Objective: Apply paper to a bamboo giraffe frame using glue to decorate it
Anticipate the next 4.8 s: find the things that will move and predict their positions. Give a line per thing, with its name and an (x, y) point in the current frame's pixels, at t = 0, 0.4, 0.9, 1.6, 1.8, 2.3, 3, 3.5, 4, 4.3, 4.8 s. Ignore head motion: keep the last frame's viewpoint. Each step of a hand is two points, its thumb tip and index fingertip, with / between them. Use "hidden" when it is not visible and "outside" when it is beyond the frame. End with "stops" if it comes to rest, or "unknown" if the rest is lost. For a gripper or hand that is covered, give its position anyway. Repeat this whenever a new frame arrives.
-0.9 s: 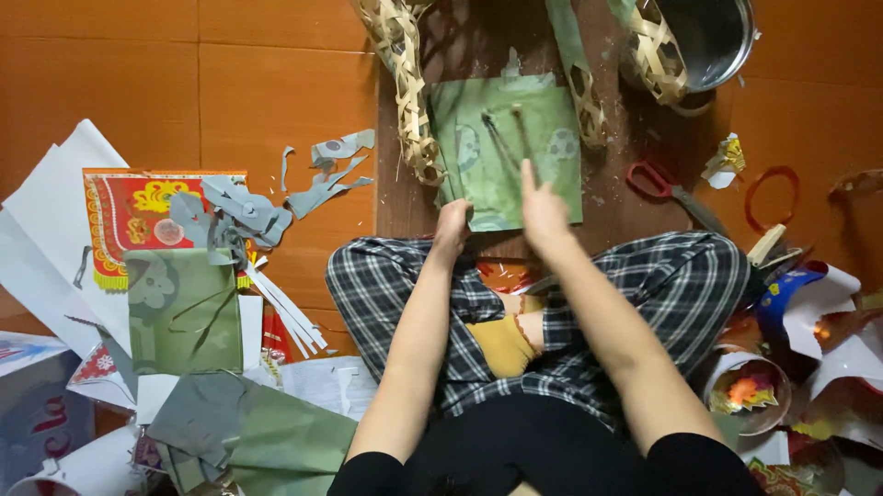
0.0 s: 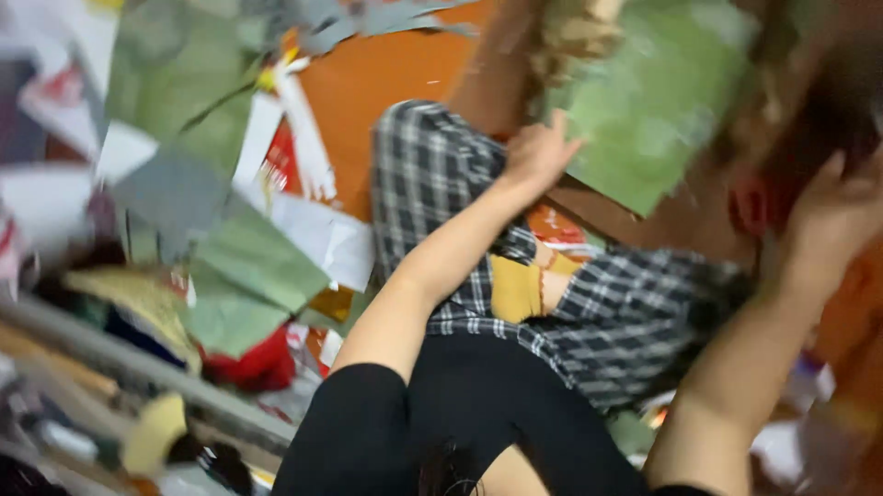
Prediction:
white paper sheet: (324, 238) (324, 238) (339, 220) (333, 202) (443, 229) outside outside outside outside outside outside
woven bamboo giraffe frame: (590, 30) (590, 30) (590, 30) (590, 30) (590, 30) (590, 30) outside outside outside outside outside
left hand: (578, 139)/(555, 113) (473, 125)/(479, 112) (313, 191)/(294, 178) (321, 191)/(322, 196) (452, 192)/(441, 175) outside outside outside outside (597, 9)/outside (603, 26)/(604, 31)

